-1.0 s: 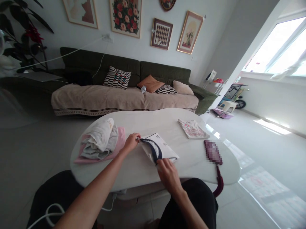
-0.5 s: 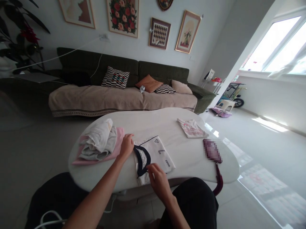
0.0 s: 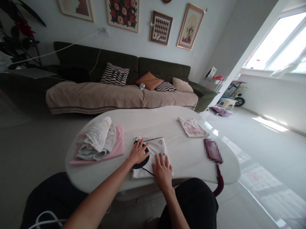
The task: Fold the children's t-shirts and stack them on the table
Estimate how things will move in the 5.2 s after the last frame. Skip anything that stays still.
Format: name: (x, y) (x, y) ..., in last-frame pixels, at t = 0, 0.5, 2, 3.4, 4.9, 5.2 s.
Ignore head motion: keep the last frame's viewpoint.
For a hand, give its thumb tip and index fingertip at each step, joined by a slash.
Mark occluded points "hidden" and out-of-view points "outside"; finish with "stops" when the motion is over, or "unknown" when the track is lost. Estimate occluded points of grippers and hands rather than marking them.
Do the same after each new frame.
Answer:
white number 7 jersey with navy collar: (151, 156) (140, 159) (154, 172) (176, 155) (160, 166) (165, 160)
left hand: (148, 153)/(148, 144) (140, 148)/(143, 143) (142, 173)/(141, 167) (157, 156)/(158, 151) (141, 167)/(142, 157) (147, 159)/(147, 148)
right hand: (154, 165)/(156, 155) (148, 166)/(147, 159) (172, 177)/(165, 172) (189, 149)/(187, 145) (174, 158)/(175, 159) (176, 154)/(175, 153)

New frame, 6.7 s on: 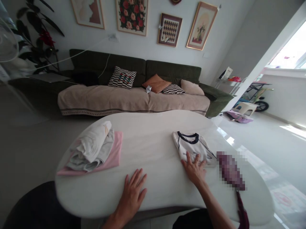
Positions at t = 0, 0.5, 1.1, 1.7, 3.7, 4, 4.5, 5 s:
white t-shirt with blue cartoon print: (94, 138) (94, 138) (93, 136) (151, 175) hidden (135, 216) (145, 156) (148, 159)
left hand: (143, 189)/(148, 176) (142, 183)/(143, 175) (97, 147)/(97, 147) (131, 130)/(127, 124) outside (109, 121)/(104, 122) (109, 177)/(116, 173) (108, 187)/(114, 186)
right hand: (183, 160)/(189, 153) (173, 173)/(174, 164) (172, 189)/(172, 176) (174, 189)/(172, 177) outside (233, 134)/(236, 133) (188, 183)/(187, 178) (190, 181)/(190, 183)

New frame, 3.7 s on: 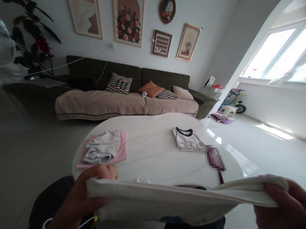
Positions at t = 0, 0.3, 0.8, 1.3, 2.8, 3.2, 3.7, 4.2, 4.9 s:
white t-shirt with blue cartoon print: (177, 205) (155, 171) (151, 147) (152, 150) (154, 157) (155, 157) (152, 153) stops
left hand: (109, 193)/(104, 188) (131, 118)/(126, 119) (124, 164)/(129, 161) (122, 173)/(127, 172) (147, 150)/(146, 142) (148, 150)/(146, 142) (148, 150)/(146, 142) (148, 150)/(147, 142) (138, 181)/(141, 168)
right hand: (254, 174)/(252, 174) (206, 122)/(209, 122) (183, 164)/(183, 162) (185, 165)/(185, 167) (170, 133)/(171, 134) (179, 132)/(181, 132) (163, 152)/(164, 145) unknown

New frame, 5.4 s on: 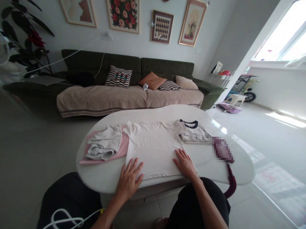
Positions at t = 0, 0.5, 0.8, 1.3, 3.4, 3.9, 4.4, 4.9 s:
white t-shirt with blue cartoon print: (154, 148) (154, 148) (154, 148) (154, 148) (161, 146) (162, 144) (162, 144) (161, 146)
right hand: (175, 160)/(176, 151) (174, 157)/(176, 148) (138, 145)/(140, 137) (135, 128)/(137, 124) (156, 127)/(155, 121) (150, 127)/(150, 122) (138, 127)/(140, 123) (159, 131)/(162, 130)

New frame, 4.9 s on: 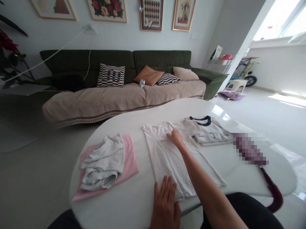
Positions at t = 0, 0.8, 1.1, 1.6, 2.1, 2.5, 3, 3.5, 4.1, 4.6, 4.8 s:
white t-shirt with blue cartoon print: (177, 158) (183, 153) (182, 154) (183, 156) (183, 156) (183, 156) (181, 159) (180, 160) (177, 162) (176, 161) (174, 162)
left hand: (177, 202)/(177, 184) (182, 201)/(178, 184) (182, 203)/(178, 185) (185, 205)/(182, 188) (184, 208)/(185, 188) (170, 164)/(166, 152) (171, 164)/(168, 153) (170, 164)/(167, 152) (171, 165)/(167, 153) (163, 131)/(160, 130) (164, 127)/(162, 126)
right hand: (169, 135)/(172, 133) (153, 127)/(151, 127) (153, 124)/(151, 124) (142, 132)/(144, 126) (160, 147)/(161, 137) (178, 163)/(175, 151) (195, 129)/(198, 132) (194, 123)/(192, 121) (197, 166)/(198, 164) (211, 176)/(209, 177) (213, 178)/(209, 177)

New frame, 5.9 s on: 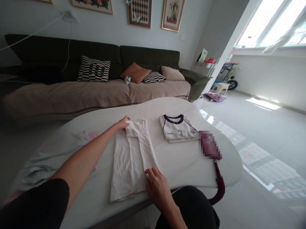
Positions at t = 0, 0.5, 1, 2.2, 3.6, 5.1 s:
white t-shirt with blue cartoon print: (133, 158) (132, 158) (132, 159) (129, 161) (132, 152) (116, 193)
left hand: (129, 125)/(130, 121) (129, 126)/(128, 125) (132, 129)/(128, 125) (142, 122)/(141, 121) (132, 194)/(131, 170) (83, 213)/(90, 208)
right hand: (151, 180)/(145, 176) (152, 170)/(145, 164) (150, 165)/(143, 160) (139, 162)/(141, 149) (138, 165)/(141, 150) (149, 189)/(145, 187)

